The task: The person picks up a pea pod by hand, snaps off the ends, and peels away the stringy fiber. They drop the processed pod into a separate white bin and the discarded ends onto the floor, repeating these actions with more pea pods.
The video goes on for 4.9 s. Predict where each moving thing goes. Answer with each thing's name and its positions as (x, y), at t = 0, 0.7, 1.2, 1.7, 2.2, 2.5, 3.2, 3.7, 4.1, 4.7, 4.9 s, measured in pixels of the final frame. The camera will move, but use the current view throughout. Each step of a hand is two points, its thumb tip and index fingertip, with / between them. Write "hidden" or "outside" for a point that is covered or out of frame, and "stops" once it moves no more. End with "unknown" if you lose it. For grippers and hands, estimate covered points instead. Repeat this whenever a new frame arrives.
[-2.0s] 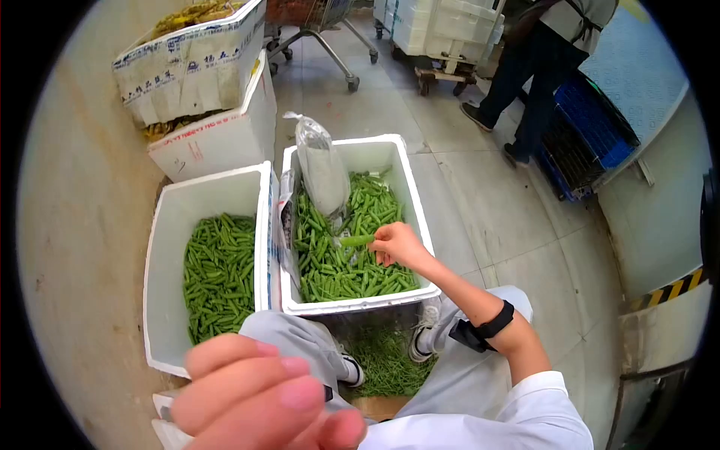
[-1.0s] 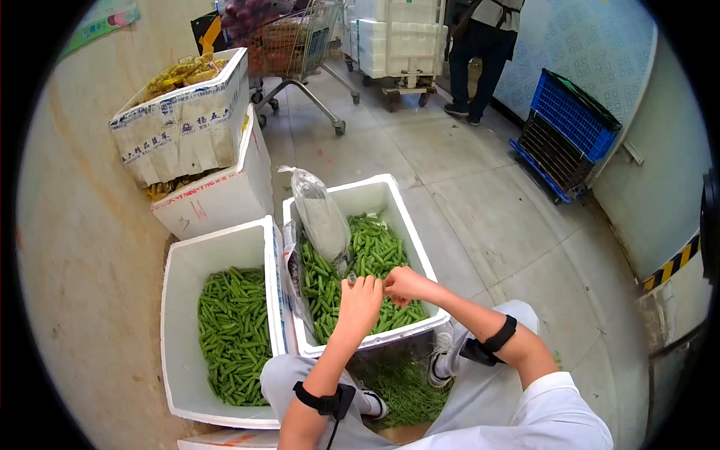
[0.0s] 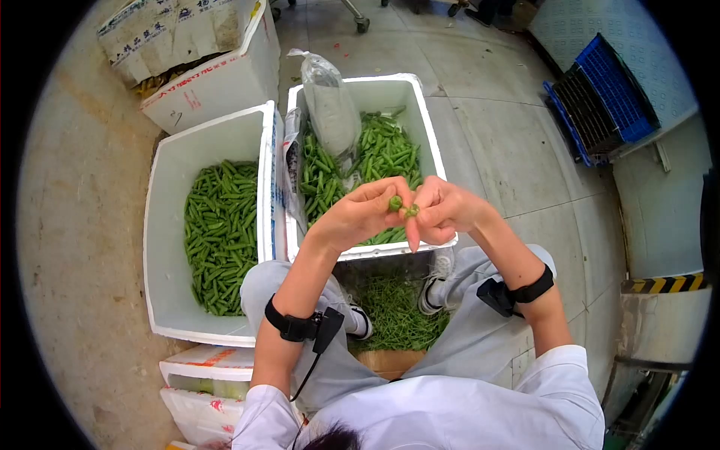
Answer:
green pea pod: (397, 205) (246, 168) hidden hidden hidden hidden hidden hidden hidden hidden hidden
green pea pod: hidden hidden hidden hidden hidden (368, 196) (378, 156) (382, 191) (389, 207) (404, 239) (406, 217)
left hand: (394, 187)/(401, 204) (259, 173)/(273, 137) (196, 146)/(220, 133) (295, 140)/(296, 161) (309, 140)/(309, 160) (309, 137)/(307, 159) (373, 164)/(368, 156) (385, 195)/(378, 186) (392, 211)/(392, 208) (404, 230)/(402, 242) (398, 212)/(405, 225)
right hand: (420, 214)/(419, 240) (393, 279)/(391, 279) (377, 249)/(375, 240) (382, 209)/(376, 204) (369, 206)/(367, 201) (367, 188)/(373, 194) (382, 153)/(387, 149) (381, 194)/(392, 195) (397, 219)/(412, 231) (413, 241)/(444, 249) (419, 225)/(433, 245)

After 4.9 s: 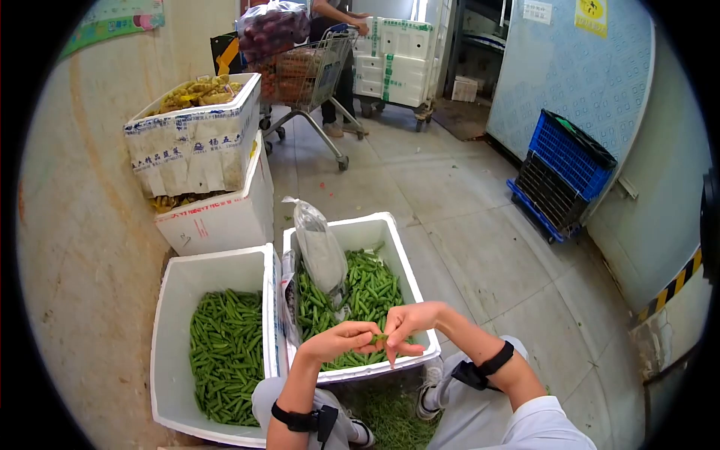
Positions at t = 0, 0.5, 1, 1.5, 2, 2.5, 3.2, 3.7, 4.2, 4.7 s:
green pea pod: (379, 337) (378, 343) (367, 340) (341, 317) hidden hidden hidden hidden hidden hidden
green pea pod: hidden hidden hidden hidden hidden hidden (355, 294) (346, 306) (353, 298) (350, 300)
left hand: (373, 334)/(380, 343) (376, 343)/(380, 347) (365, 335)/(381, 339) (339, 323)/(353, 312) (263, 278)/(276, 285) (298, 285)/(301, 302) (313, 287)/(317, 289) (345, 295)/(341, 291) (355, 302)/(350, 294) (350, 301)/(345, 295)
right hand: (388, 342)/(402, 354) (386, 348)/(395, 359) (387, 334)/(389, 352) (376, 339)/(371, 350) (375, 392)/(360, 381) (360, 321)/(362, 311) (355, 294)/(356, 288) (353, 306)/(347, 303) (364, 294)/(362, 287) (357, 300)/(361, 295)

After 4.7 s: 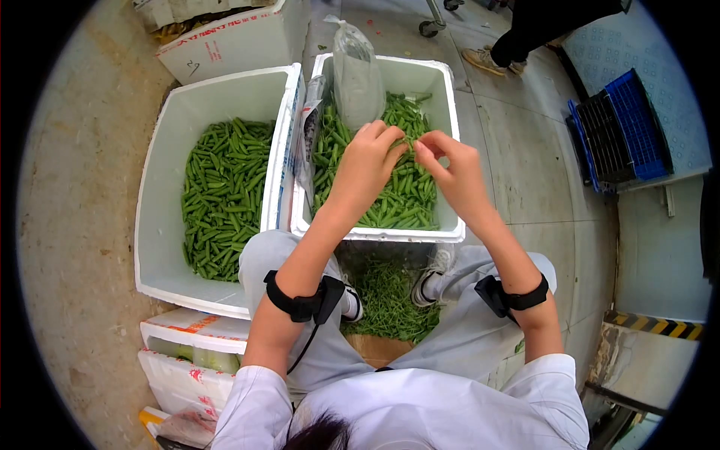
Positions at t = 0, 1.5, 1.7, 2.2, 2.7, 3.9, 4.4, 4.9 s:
green pea pod: (405, 143) (247, 106) hidden hidden hidden hidden hidden hidden
green pea pod: hidden hidden hidden hidden (343, 149) (405, 164) (411, 180) (419, 199)
left hand: (404, 145)/(399, 134) (220, 111)/(240, 86) (188, 114)/(221, 88) (254, 109)/(264, 125) (279, 104)/(282, 124) (401, 172)/(404, 156) (409, 211)/(409, 203) (418, 203)/(410, 202)
right hand: (417, 146)/(423, 141) (415, 157)/(405, 176) (387, 255)/(373, 245) (339, 171)/(336, 165) (353, 145)/(350, 147) (411, 172)/(418, 173) (410, 215)/(418, 217) (419, 213)/(441, 232)

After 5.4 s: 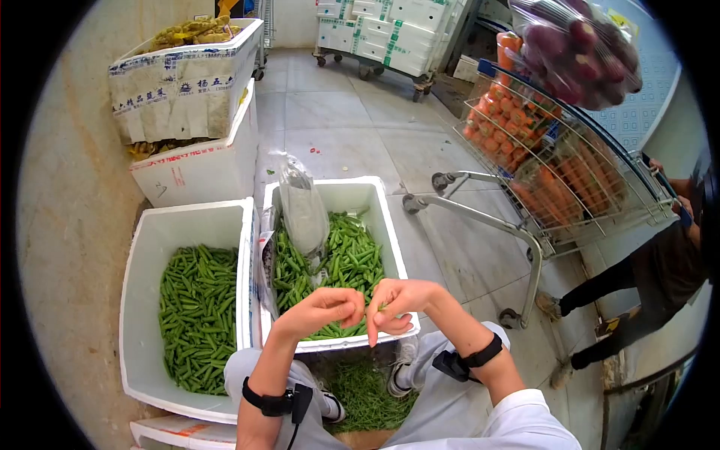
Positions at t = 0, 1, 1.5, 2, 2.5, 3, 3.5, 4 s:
green pea pod: hidden hidden (339, 239) (318, 221) (350, 239) hidden hidden hidden
left hand: (351, 294)/(352, 308) (276, 199)/(286, 202) (291, 199)/(298, 202) (314, 202)/(321, 211) (350, 243)/(343, 242) (364, 257)/(355, 265) (337, 231)/(336, 244) (216, 193)/(246, 166)
right hand: (377, 312)/(370, 331) (365, 264)/(363, 263) (351, 231)/(349, 239) (337, 217)/(335, 217) (358, 237)/(358, 236) (371, 270)/(375, 278) (377, 246)/(373, 266) (362, 322)/(353, 318)

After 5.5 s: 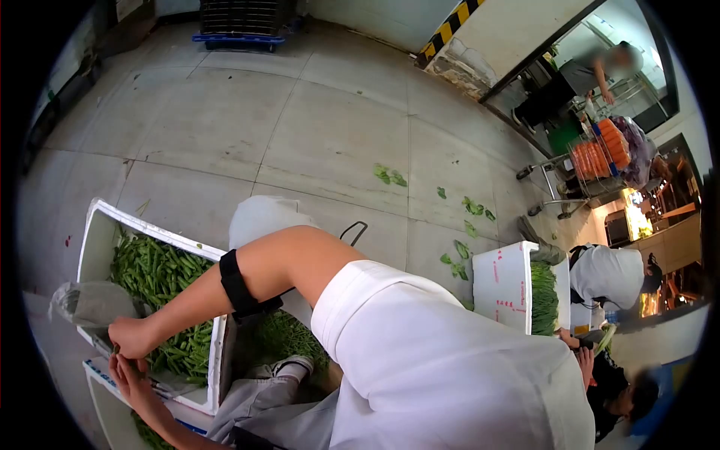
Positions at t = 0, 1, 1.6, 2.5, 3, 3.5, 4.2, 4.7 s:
green pea pod: (117, 350) hidden (190, 392) hidden hidden hidden hidden hidden
left hand: (117, 354)/(116, 345) (156, 352)/(152, 342) (183, 395)/(197, 389) (130, 438)/(125, 429) (128, 426)/(127, 417) (156, 380)/(135, 370) (161, 363)/(156, 353) (164, 365)/(164, 367)
right hand: (126, 354)/(129, 352) (168, 350)/(170, 344) (192, 387)/(214, 381) (189, 287)/(187, 283) (182, 262)/(181, 263) (137, 353)/(141, 352) (154, 346)/(149, 343) (169, 354)/(173, 346)

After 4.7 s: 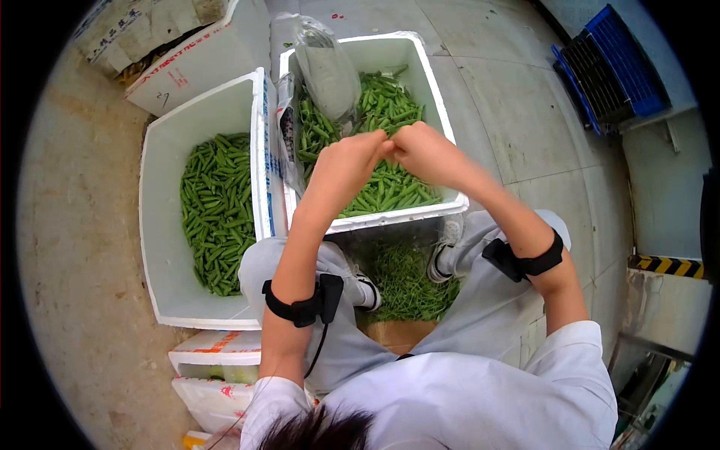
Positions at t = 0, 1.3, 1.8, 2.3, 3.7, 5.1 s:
green pea pod: hidden hidden hidden hidden (366, 112) (367, 156)
left hand: (385, 140)/(374, 141) (309, 111)/(330, 143) (147, 164)/(168, 104) (232, 95)/(255, 75) (347, 105)/(336, 92) (375, 126)/(386, 132)
right hand: (390, 145)/(398, 149) (375, 143)/(371, 187) (389, 293)/(368, 272) (397, 147)/(398, 145) (385, 104)/(384, 111) (407, 142)/(402, 148)

